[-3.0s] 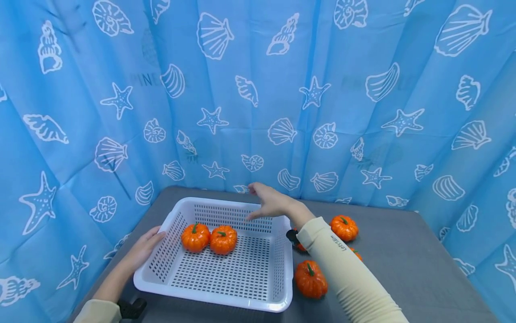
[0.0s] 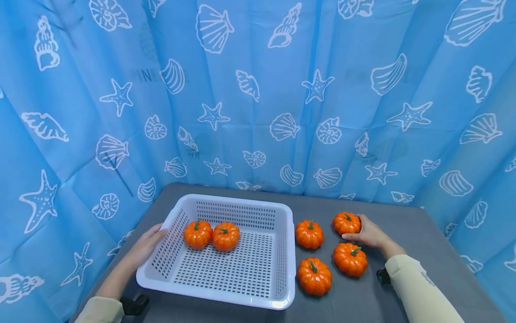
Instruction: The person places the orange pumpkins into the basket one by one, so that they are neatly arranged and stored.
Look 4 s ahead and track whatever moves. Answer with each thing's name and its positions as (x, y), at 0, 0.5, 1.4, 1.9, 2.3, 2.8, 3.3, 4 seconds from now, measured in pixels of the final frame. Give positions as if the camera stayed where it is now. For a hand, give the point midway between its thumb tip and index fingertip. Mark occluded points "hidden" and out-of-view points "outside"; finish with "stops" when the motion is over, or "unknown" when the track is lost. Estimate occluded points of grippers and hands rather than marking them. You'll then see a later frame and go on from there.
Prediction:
small orange pumpkin: (347, 224) (346, 223) (348, 220) (339, 204) (320, 196) (299, 195) (279, 202) (260, 218)
right hand: (354, 226) (351, 224) (354, 221) (345, 204) (324, 196) (302, 197) (282, 204) (265, 220)

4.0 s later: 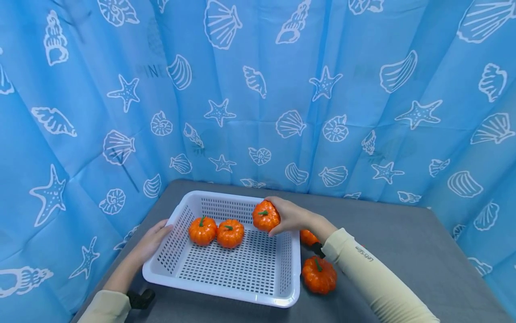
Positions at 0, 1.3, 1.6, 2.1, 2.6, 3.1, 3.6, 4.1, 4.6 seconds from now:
small orange pumpkin: (266, 216) (255, 235) stops
right hand: (270, 218) (260, 236) (260, 235) (260, 235) (261, 236) (263, 230) (267, 213) (286, 198) (327, 200)

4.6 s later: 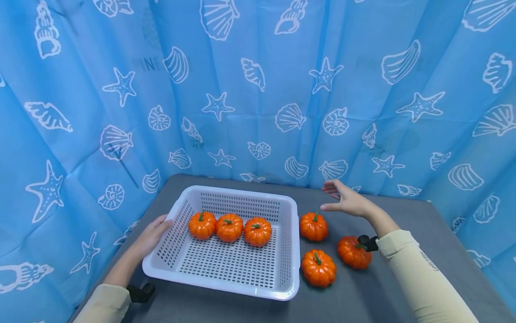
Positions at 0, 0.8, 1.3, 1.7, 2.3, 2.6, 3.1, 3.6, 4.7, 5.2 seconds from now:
small orange pumpkin: (354, 253) (354, 253) (354, 253) (353, 251) (351, 249) (350, 249) (349, 250) (353, 250) (338, 210) (292, 191)
right hand: (326, 195) (352, 223) (362, 237) (364, 246) (362, 252) (360, 251) (357, 249) (358, 249) (342, 208) (297, 190)

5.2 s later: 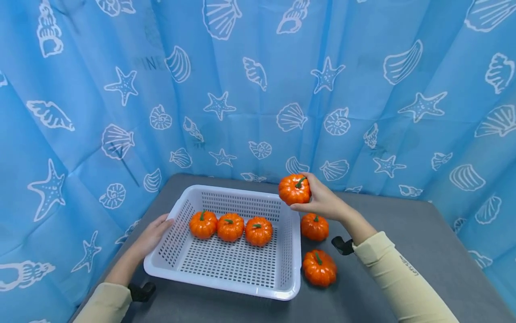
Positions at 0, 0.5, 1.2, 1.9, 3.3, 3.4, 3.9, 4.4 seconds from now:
small orange pumpkin: (295, 190) (259, 188) (203, 221) (191, 243) (189, 257) stops
right hand: (299, 189) (263, 188) (208, 219) (196, 244) (193, 258) stops

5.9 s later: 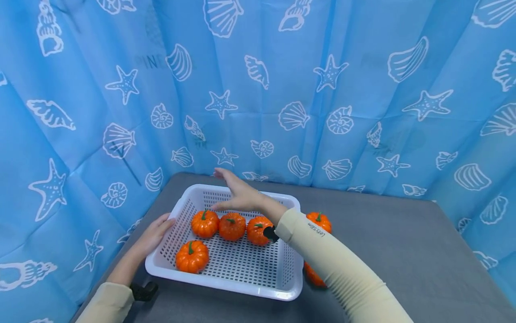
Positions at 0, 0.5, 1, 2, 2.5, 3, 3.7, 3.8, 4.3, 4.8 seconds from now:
small orange pumpkin: (319, 223) (319, 223) (319, 223) (319, 223) (317, 226) (317, 226) (316, 225) (316, 225) (318, 217) (320, 196)
right hand: (218, 188) (259, 172) (294, 175) (320, 203) (323, 218) (323, 224) (320, 224) (320, 224) (323, 217) (323, 194)

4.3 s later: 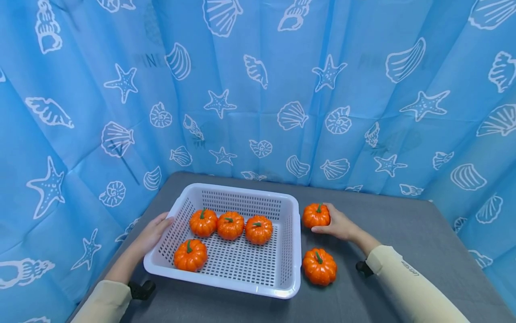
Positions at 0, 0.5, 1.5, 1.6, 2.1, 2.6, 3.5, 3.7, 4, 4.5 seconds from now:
small orange pumpkin: (316, 216) (318, 195) (247, 187) (240, 190) (223, 214) (214, 234) (217, 238) (219, 249) (220, 255) (219, 257)
right hand: (321, 216) (321, 193) (248, 189) (242, 191) (225, 215) (219, 237) (221, 242) (223, 251) (224, 256) (223, 257)

